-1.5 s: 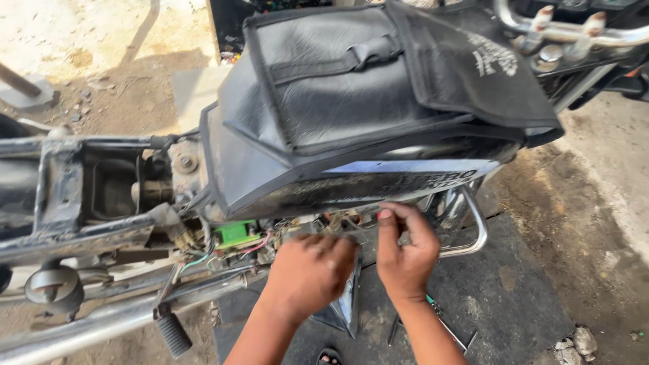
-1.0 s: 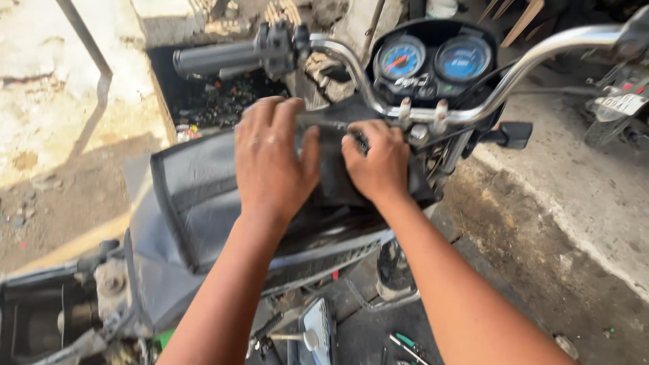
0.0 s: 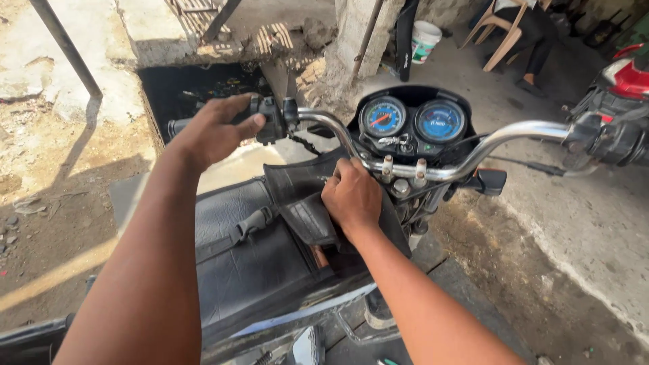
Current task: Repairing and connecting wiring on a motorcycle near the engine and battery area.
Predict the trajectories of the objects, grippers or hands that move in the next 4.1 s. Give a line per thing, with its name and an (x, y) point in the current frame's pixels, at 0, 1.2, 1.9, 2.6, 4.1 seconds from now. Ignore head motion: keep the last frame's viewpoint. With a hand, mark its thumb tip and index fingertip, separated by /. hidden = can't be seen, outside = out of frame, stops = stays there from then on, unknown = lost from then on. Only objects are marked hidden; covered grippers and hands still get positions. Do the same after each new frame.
left hand: (266, 120)/(251, 96) (268, 109)/(244, 90) (269, 107)/(242, 90) (257, 104)/(250, 96) (267, 115)/(244, 97)

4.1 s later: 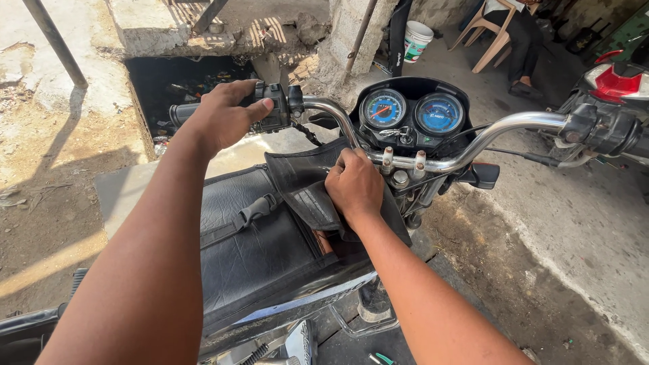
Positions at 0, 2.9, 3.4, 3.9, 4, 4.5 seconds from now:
black tank bag flap with white lettering: (327, 177) (410, 240) stops
motorcycle handlebar with gauges and headlight: (404, 162) hidden (317, 205) (330, 229) (332, 227) (384, 228)
right hand: (343, 167)/(341, 172) (491, 290)/(490, 286) (485, 243)/(480, 237) (472, 230)/(458, 229) (466, 234)/(453, 230) (468, 219)/(458, 210)

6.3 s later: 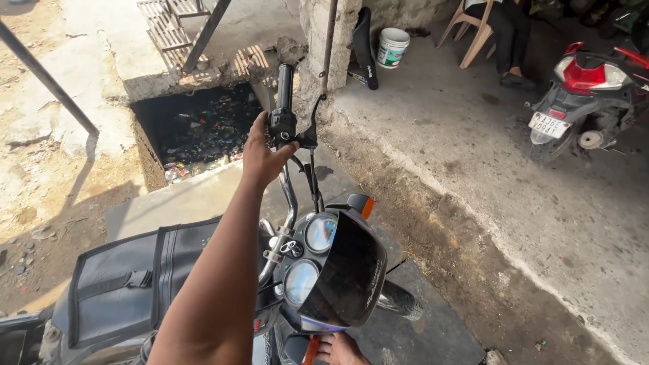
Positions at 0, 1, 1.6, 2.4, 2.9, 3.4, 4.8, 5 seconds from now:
ignition key with key ring: (291, 248) (291, 248) (291, 248) (303, 244) (270, 261) stops
left hand: (296, 146)/(267, 114) (294, 144)/(266, 120) (296, 141)/(273, 121) (310, 243)/(289, 252) (299, 315)/(289, 341) outside outside outside/(366, 363)
right hand: (333, 317)/(314, 337) (336, 330)/(315, 343) (332, 331)/(313, 344) (326, 334)/(317, 347) (344, 348)/(335, 357) outside outside outside

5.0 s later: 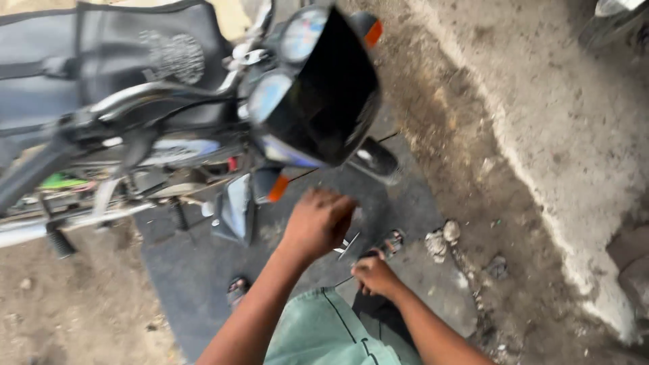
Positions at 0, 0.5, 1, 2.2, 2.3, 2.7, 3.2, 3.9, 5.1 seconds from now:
motorcycle handlebar with gauges and headlight: (243, 56) (296, 14) (289, 10) outside outside outside hidden hidden hidden
metal T-handle socket wrench: hidden hidden hidden (199, 70) (199, 70) (199, 70) (199, 70) (190, 63) outside
left hand: (339, 213)/(343, 206) (335, 74)/(316, 34) (328, 97)/(311, 77) outside outside outside outside (155, 3)/(161, 15) (157, 29)/(151, 37)
right hand: (354, 270)/(354, 274) (442, 153)/(440, 154) (414, 40)/(409, 47) outside outside outside outside (185, 55)/(188, 65) outside

